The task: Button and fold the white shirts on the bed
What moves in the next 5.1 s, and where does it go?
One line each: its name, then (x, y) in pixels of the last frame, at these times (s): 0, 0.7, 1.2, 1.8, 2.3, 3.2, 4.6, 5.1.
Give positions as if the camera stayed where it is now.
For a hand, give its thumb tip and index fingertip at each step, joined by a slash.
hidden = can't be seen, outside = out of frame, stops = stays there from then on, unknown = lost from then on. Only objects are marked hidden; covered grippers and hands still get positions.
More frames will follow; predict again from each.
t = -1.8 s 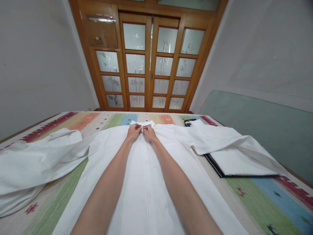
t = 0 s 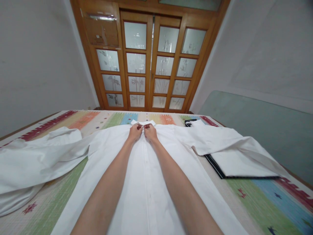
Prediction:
white collared button-up shirt: (145, 166) (145, 167) (145, 167) (146, 168) (146, 167) (145, 173) (147, 179) (148, 177)
left hand: (142, 129)/(143, 128) (143, 127)/(142, 128) (142, 127)/(143, 128) (142, 128)/(143, 129) (139, 128)/(137, 125) (140, 139)/(138, 133) (142, 142)/(143, 141) (142, 141)/(143, 141)
right hand: (146, 130)/(144, 128) (144, 131)/(142, 128) (146, 129)/(144, 127) (145, 129)/(143, 129) (150, 130)/(148, 127) (145, 137)/(146, 131) (147, 140)/(145, 141) (147, 138)/(145, 140)

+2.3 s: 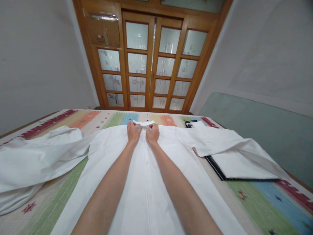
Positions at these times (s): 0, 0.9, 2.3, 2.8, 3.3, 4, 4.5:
white collared button-up shirt: (146, 167) (145, 172) (147, 179) (148, 177) (148, 177) (146, 180) (145, 179)
left hand: (139, 128)/(137, 124) (140, 139)/(139, 133) (143, 142)/(144, 141) (143, 141)/(143, 141) (143, 140)/(144, 141) (141, 140)/(143, 141) (139, 140)/(142, 141)
right hand: (150, 130)/(149, 127) (145, 137)/(146, 131) (147, 139)/(145, 141) (148, 138)/(145, 140) (147, 137)/(145, 141) (143, 141)/(144, 143) (142, 140)/(145, 143)

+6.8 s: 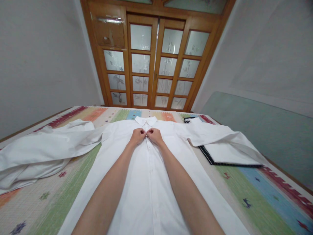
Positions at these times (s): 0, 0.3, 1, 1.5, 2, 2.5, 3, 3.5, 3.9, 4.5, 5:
left hand: (145, 134)/(146, 135) (144, 133)/(145, 135) (144, 132)/(145, 134) (143, 133)/(144, 132) (144, 135)/(147, 135) (145, 135)/(148, 134) (144, 134)/(144, 129) (130, 129)/(126, 125) (130, 130)/(127, 126) (132, 128)/(131, 123) (134, 126)/(135, 122)
right hand: (147, 134)/(146, 134) (148, 133)/(147, 133) (148, 132)/(147, 133) (150, 132)/(150, 130) (149, 133)/(144, 129) (147, 129)/(143, 125) (147, 130)/(146, 123) (165, 131)/(167, 128) (163, 128)/(164, 122) (162, 127)/(163, 124) (159, 127)/(158, 123)

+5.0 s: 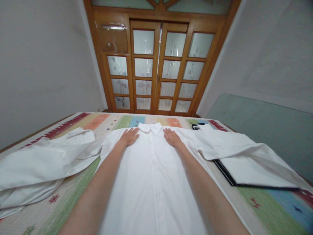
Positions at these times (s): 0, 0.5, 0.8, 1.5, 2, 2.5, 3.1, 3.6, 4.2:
left hand: (138, 135)/(139, 129) (139, 136)/(137, 131) (137, 141)/(135, 135) unknown
right hand: (165, 135)/(163, 130) (165, 136)/(167, 131) (164, 138)/(168, 133) (160, 157)/(160, 147) (158, 183)/(156, 166) outside/(149, 195) outside unknown

